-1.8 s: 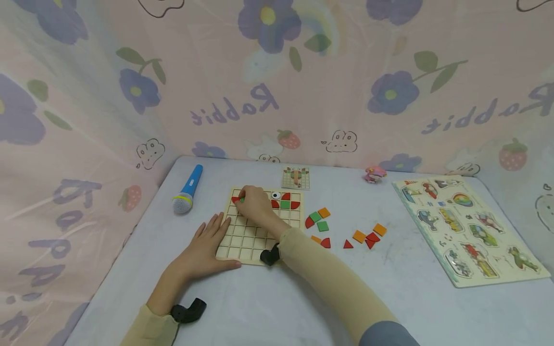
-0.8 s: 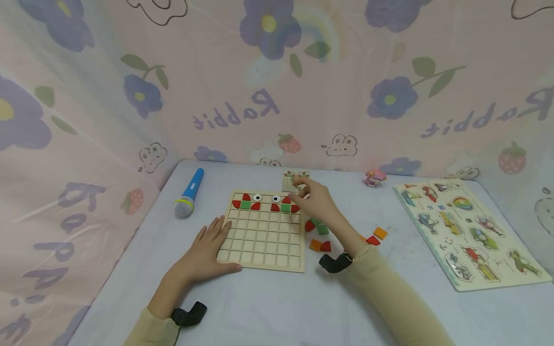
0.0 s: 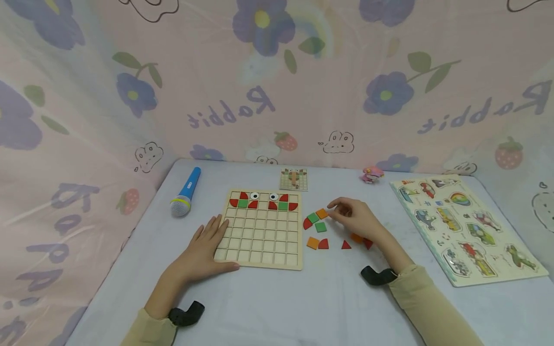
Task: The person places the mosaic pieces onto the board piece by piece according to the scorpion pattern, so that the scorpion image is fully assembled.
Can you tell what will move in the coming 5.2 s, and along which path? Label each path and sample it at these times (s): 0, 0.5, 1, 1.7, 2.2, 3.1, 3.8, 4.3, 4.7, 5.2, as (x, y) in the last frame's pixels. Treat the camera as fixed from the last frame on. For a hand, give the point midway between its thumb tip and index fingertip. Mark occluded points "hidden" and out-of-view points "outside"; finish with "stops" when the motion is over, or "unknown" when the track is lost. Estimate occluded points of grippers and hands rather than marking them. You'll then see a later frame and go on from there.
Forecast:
green square tile: (313, 217) (313, 217) (314, 220) (315, 219) (315, 218) (318, 212) (317, 209) (276, 208) (254, 214) (250, 213)
right hand: (331, 213) (324, 221) (309, 227) (315, 222) (316, 221) (320, 216) (317, 211) (276, 211) (253, 217) (250, 215)

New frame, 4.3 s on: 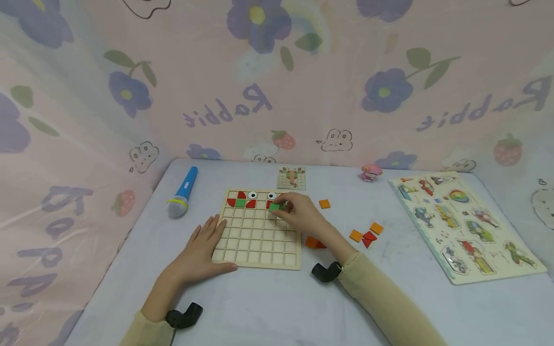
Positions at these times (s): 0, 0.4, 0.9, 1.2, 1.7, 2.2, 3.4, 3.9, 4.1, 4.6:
green square tile: (274, 208) (252, 214) stops
right hand: (274, 211) (251, 217) (248, 215) (249, 215) (251, 215) (250, 214) (324, 208) (343, 217) (340, 221) (333, 228)

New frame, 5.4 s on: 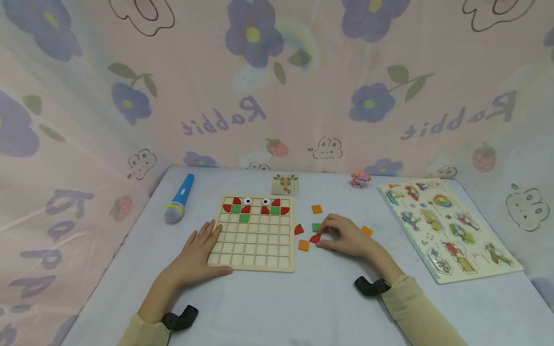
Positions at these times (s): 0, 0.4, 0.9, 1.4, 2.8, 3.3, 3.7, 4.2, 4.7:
red quarter-circle tile: (315, 238) (315, 239) (314, 236) (303, 224) (242, 228) stops
right hand: (319, 243) (319, 239) (319, 240) (308, 228) (246, 231) (246, 229) (245, 229) (246, 230) (311, 198)

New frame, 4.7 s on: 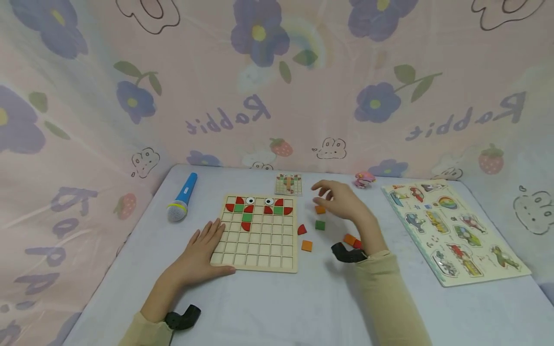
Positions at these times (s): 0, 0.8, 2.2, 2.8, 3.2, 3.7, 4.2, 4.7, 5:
green square tile: (320, 225) (320, 225) (320, 225) (320, 221) (288, 222) (269, 218) stops
right hand: (315, 198) (343, 201) (324, 223) (325, 223) (293, 225) (273, 219) stops

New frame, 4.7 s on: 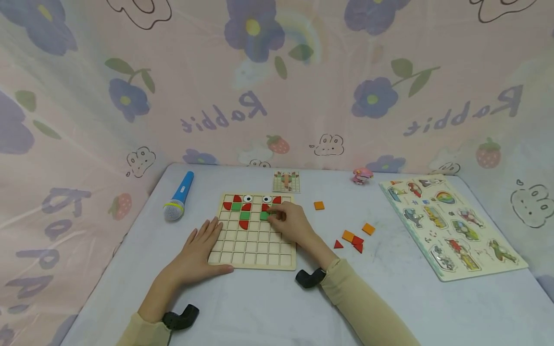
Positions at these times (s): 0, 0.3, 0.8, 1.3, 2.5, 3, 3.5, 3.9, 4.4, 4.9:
red quarter-circle tile: (300, 227) (300, 227) (300, 227) (300, 227) (300, 227) (300, 227) (300, 229) (304, 222) (305, 221) (280, 223)
right hand: (269, 216) (269, 217) (267, 218) (281, 209) (355, 239) (310, 231) (300, 233) (305, 226) (304, 223) (279, 226)

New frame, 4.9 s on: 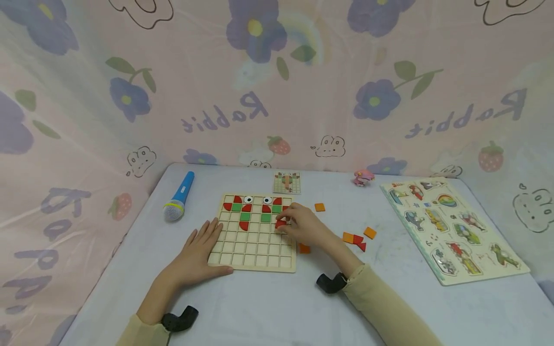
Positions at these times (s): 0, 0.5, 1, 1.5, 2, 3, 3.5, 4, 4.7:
red quarter-circle tile: (280, 224) (266, 228) stops
orange square tile: (319, 207) (319, 207) (319, 207) (319, 207) (319, 207) (305, 205) (267, 205) (257, 207) (256, 208)
right hand: (279, 227) (265, 230) (266, 228) (278, 215) (328, 203) (307, 207) (268, 207) (257, 208) (264, 200)

